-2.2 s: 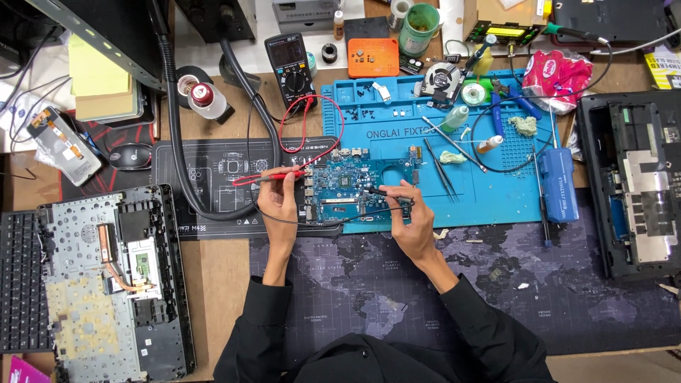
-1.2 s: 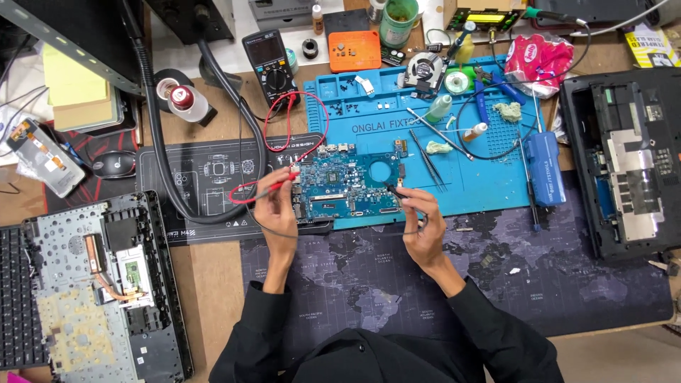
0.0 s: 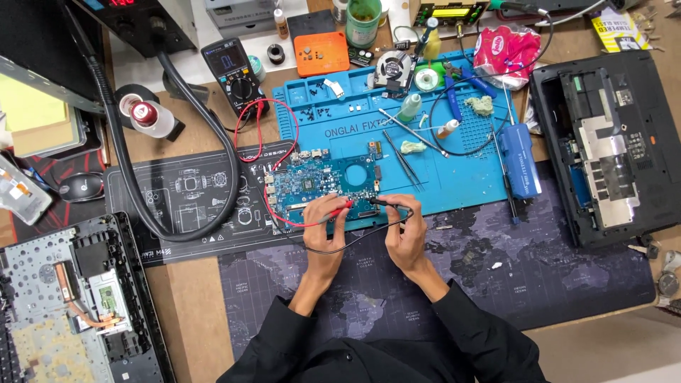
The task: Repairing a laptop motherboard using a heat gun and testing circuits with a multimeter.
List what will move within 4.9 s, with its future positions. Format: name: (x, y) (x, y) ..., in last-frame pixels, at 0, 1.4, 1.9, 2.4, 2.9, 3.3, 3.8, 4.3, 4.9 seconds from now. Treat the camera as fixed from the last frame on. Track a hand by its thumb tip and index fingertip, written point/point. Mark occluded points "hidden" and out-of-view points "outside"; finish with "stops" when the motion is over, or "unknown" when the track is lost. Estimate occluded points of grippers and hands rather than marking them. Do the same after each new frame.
red multimeter probe: (337, 211) (342, 208) (308, 215) (314, 214) stops
left hand: (347, 209)/(346, 205) (351, 207)/(351, 202) (314, 212)/(315, 211) (325, 213)/(325, 213) (327, 213)/(329, 211) stops

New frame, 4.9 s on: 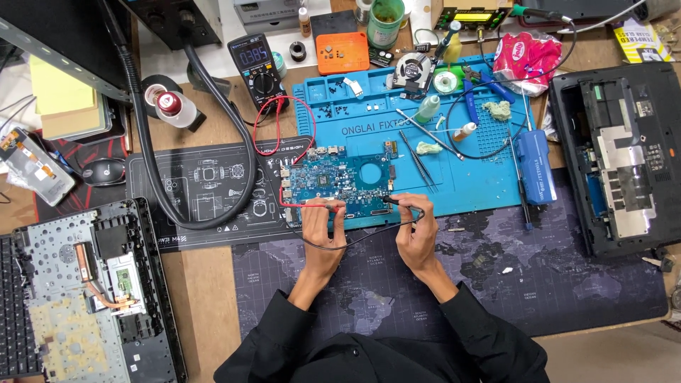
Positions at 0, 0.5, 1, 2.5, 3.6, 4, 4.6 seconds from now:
black multimeter probe: (398, 202) (398, 202) (397, 202) (364, 193) (364, 190) (365, 190) (366, 196)
right hand: (406, 204)/(401, 207) (405, 202)/(401, 206) (406, 203)/(401, 208) (364, 196)/(360, 192) (369, 194)/(360, 187) (368, 194)/(362, 189) (362, 196)/(355, 190)

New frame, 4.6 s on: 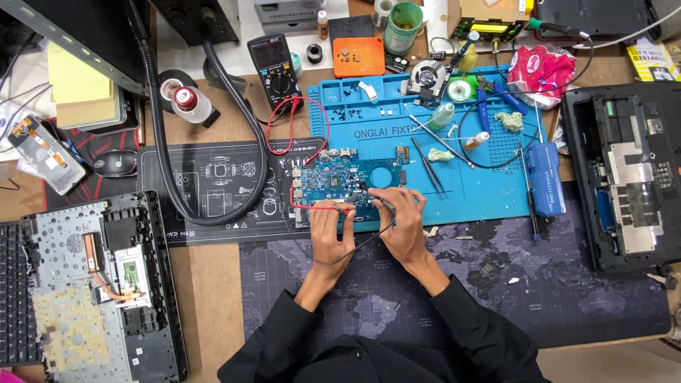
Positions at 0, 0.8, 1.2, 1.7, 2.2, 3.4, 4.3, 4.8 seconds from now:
red multimeter probe: (339, 210) (337, 209) (336, 208) (336, 209) (316, 215) (237, 205) (188, 196) (188, 196)
black multimeter probe: (379, 199) (340, 156) (334, 156) (333, 157) (326, 205) (255, 235) (225, 194) (225, 194)
left hand: (353, 212)/(354, 210) (351, 212)/(352, 210) (351, 213)/(352, 211) (351, 213)/(352, 211) (323, 215)/(330, 195) (239, 205)/(261, 207) (281, 193)/(279, 180) (288, 165)/(289, 160)
right hand: (374, 199)/(368, 193) (339, 165)/(343, 167) (333, 168)/(334, 164) (333, 170)/(332, 166) (330, 206)/(335, 208) (297, 253)/(290, 233) (388, 208)/(384, 202) (427, 174)/(430, 163)

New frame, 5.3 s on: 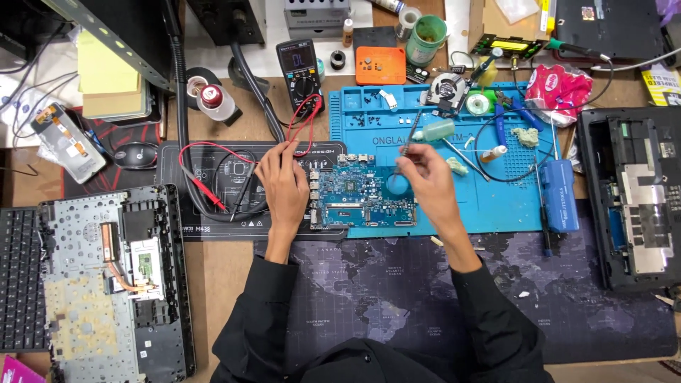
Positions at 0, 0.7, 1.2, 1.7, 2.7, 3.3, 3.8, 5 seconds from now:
black tweezers: (412, 132) (417, 141) hidden hidden (342, 118) (342, 120) (341, 118) (421, 125)
small translucent green bottle: (436, 131) (448, 126) (453, 124) stops
right hand: (397, 159)/(401, 148) (420, 135)/(416, 128) (445, 131)/(458, 122) (454, 133)/(481, 113) (337, 120)/(341, 114) (336, 121)/(340, 115) (334, 121)/(338, 116) (417, 137)/(412, 125)

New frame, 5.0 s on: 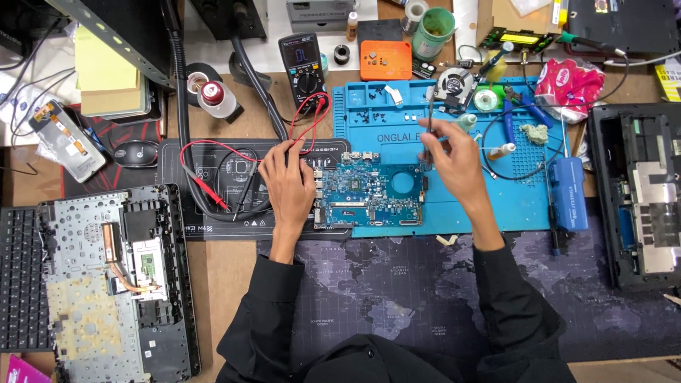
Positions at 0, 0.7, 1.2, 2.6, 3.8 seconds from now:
black tweezers: (430, 122) (464, 171) stops
left hand: (300, 163)/(304, 143) (303, 169)/(309, 164) (320, 195)/(312, 177) (318, 194)/(326, 190) (216, 192)/(218, 183)
right hand: (425, 134)/(419, 122) (429, 184)/(430, 182) (428, 185)/(434, 173) (438, 200)/(431, 190) (268, 210)/(254, 192)

